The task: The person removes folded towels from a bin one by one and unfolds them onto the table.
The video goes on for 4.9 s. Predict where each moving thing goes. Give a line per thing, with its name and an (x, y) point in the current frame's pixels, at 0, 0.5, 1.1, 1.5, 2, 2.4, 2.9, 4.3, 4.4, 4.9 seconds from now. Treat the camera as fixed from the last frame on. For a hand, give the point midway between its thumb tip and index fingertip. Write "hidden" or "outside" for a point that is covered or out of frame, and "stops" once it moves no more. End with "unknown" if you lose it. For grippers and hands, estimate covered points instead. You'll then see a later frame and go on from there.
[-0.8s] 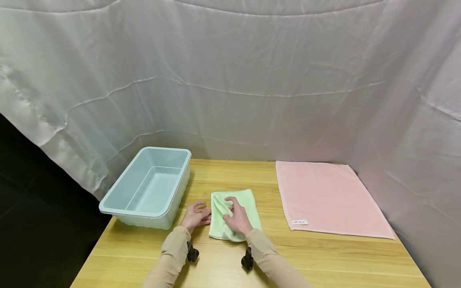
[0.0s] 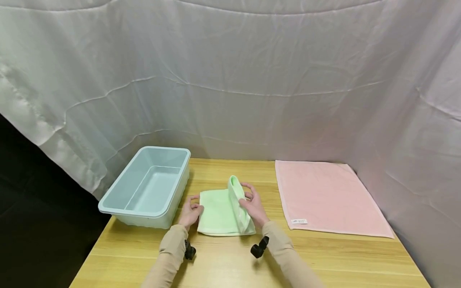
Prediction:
light green towel: (226, 211) (231, 210) (235, 212) stops
left hand: (202, 201) (194, 198) (193, 199) (211, 200) (214, 206) (214, 206) (215, 202) stops
right hand: (242, 192) (268, 193) (279, 200) (261, 203) (256, 210) (252, 216) (249, 219) (244, 222) stops

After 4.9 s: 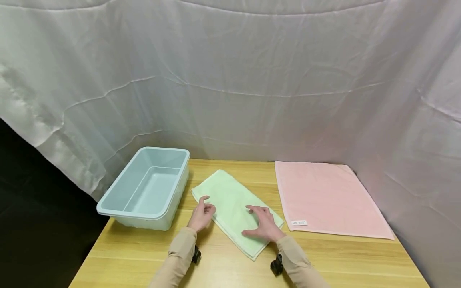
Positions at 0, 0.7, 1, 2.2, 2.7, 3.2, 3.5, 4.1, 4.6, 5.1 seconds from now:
left hand: (213, 202) (214, 191) (216, 188) (203, 200) (204, 200) (208, 202) (212, 202) (219, 201) (218, 199) (214, 197)
right hand: (245, 220) (240, 221) (240, 220) (220, 214) (223, 213) (226, 211) (228, 212) (235, 205) (241, 204) (247, 201)

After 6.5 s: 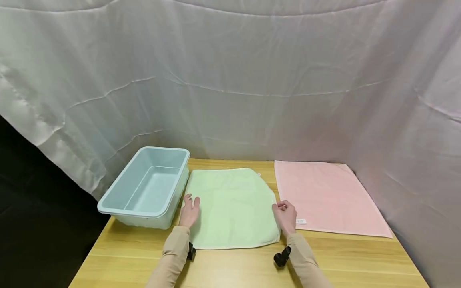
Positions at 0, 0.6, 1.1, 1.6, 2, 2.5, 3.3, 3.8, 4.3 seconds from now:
left hand: (196, 195) (205, 196) (205, 196) (205, 196) (204, 196) (204, 195) (208, 193) (210, 190) (211, 188)
right hand: (276, 205) (274, 190) (267, 186) (264, 184) (268, 177) (268, 190) (267, 198) (269, 195) (269, 194)

